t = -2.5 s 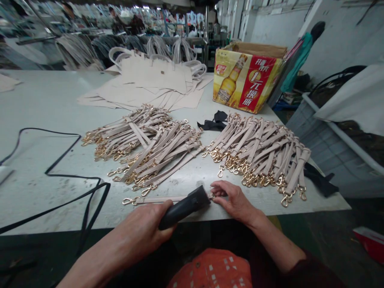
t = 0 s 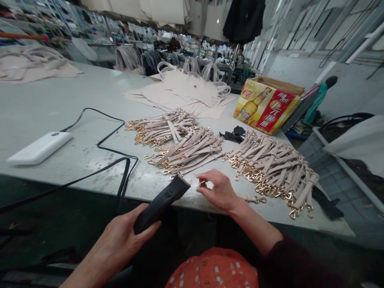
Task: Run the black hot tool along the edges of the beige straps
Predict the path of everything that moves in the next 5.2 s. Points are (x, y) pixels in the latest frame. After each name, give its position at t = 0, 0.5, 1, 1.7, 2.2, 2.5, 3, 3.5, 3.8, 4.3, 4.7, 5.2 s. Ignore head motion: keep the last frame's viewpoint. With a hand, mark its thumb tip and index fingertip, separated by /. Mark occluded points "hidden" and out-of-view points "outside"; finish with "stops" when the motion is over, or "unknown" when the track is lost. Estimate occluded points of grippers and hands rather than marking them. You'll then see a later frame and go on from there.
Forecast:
black corded handheld tool: (162, 204) (165, 206) (168, 204) (171, 200) (173, 198) (173, 197) (173, 194) (172, 192) (172, 189) (174, 192) (171, 191) (184, 197)
right hand: (200, 188)/(198, 180) (202, 198)/(201, 194) (199, 196)/(198, 196) (198, 195)/(200, 200) (199, 190)/(199, 194) (201, 187)/(201, 191) (203, 197)/(198, 190) (203, 197)/(198, 189) (203, 197)/(198, 189) (202, 196)/(199, 190) (203, 196)/(201, 193) (214, 198)/(204, 177)

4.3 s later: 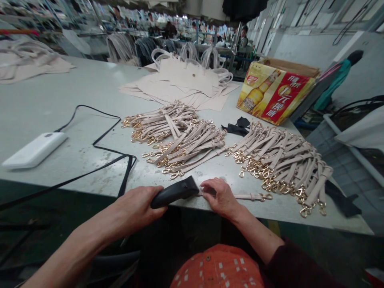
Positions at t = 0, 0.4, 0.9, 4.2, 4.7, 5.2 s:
black corded handheld tool: (174, 193) (171, 192) (185, 198) hidden hidden (157, 218)
beige strap with gold clasps: (202, 162) (202, 162) (202, 162) (199, 162) (197, 174) (205, 187)
left hand: (164, 207)/(162, 210) (166, 208)/(161, 210) (172, 211)/(171, 212) unknown
right hand: (205, 195)/(201, 189) (206, 195)/(203, 192) (217, 197)/(206, 176) (211, 162)/(205, 160) (202, 173)/(200, 173) (204, 189)/(204, 188)

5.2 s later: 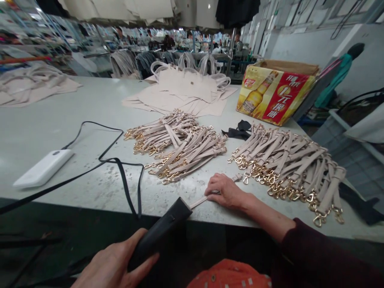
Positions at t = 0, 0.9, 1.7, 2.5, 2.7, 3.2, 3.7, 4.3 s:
black corded handheld tool: (159, 234) (161, 227) (166, 222) (160, 215) (159, 215) (181, 203) (168, 212) (163, 211)
left hand: (154, 251)/(151, 253) (156, 248)/(151, 251) (162, 239)/(156, 243) (158, 234)/(154, 235) (158, 234)/(151, 238) (173, 219)/(171, 222) (162, 233)/(157, 236) (158, 229)/(155, 231)
right hand: (207, 199)/(207, 198) (208, 198)/(208, 198) (208, 198)/(208, 197) (212, 192)/(211, 196) stops

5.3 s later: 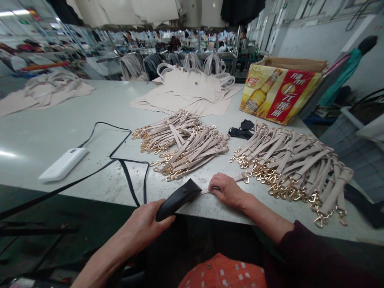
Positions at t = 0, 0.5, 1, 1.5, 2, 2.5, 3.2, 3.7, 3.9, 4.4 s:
black corded handheld tool: (178, 200) (165, 209) (194, 201) (192, 197) (209, 199) (208, 197) (210, 196) (211, 197) (201, 198) (203, 198)
beige strap with gold clasps: (209, 190) (195, 193) (194, 192) (198, 189) stops
left hand: (172, 216)/(170, 218) (162, 225)/(160, 224) (187, 216)/(191, 210) (184, 212)/(184, 213) (197, 214)/(198, 211) (198, 209)/(198, 209) (198, 208)/(201, 208) (198, 210)/(200, 208) (192, 211)/(194, 209) (193, 210)/(196, 209)
right hand: (213, 191)/(211, 194) (205, 191)/(201, 189) (226, 190)/(222, 190) (231, 193)/(227, 190) (229, 192)/(226, 187) (231, 193)/(226, 185) stops

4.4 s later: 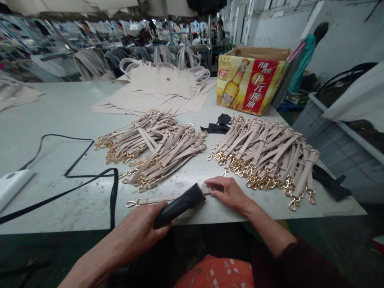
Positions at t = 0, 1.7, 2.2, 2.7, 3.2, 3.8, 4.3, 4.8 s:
black corded handheld tool: (178, 206) hidden (138, 237) (144, 231) (146, 230) (146, 230) (145, 230) (145, 226)
beige strap with gold clasps: (173, 198) (212, 202) (208, 200) (210, 199) stops
right hand: (213, 194)/(204, 185) (179, 206)/(166, 206) (187, 211)/(183, 203) (183, 209)/(181, 207) (181, 208)/(184, 211) (179, 196)/(175, 196) (190, 207)/(186, 209) (190, 207)/(186, 206)

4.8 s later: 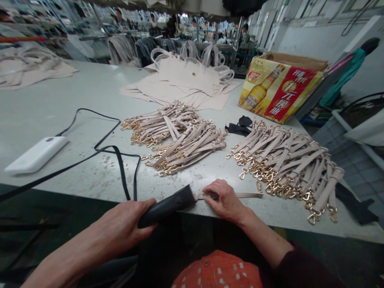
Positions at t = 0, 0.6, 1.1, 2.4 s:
black corded handheld tool: (167, 207) (164, 207) (167, 206) (186, 200)
left hand: (154, 224)/(153, 225) (153, 224)/(153, 222) (154, 223)/(154, 223) (172, 215)/(171, 216)
right hand: (207, 198)/(204, 197) (208, 198)/(207, 197) (209, 198)/(207, 197) (215, 203)/(203, 178)

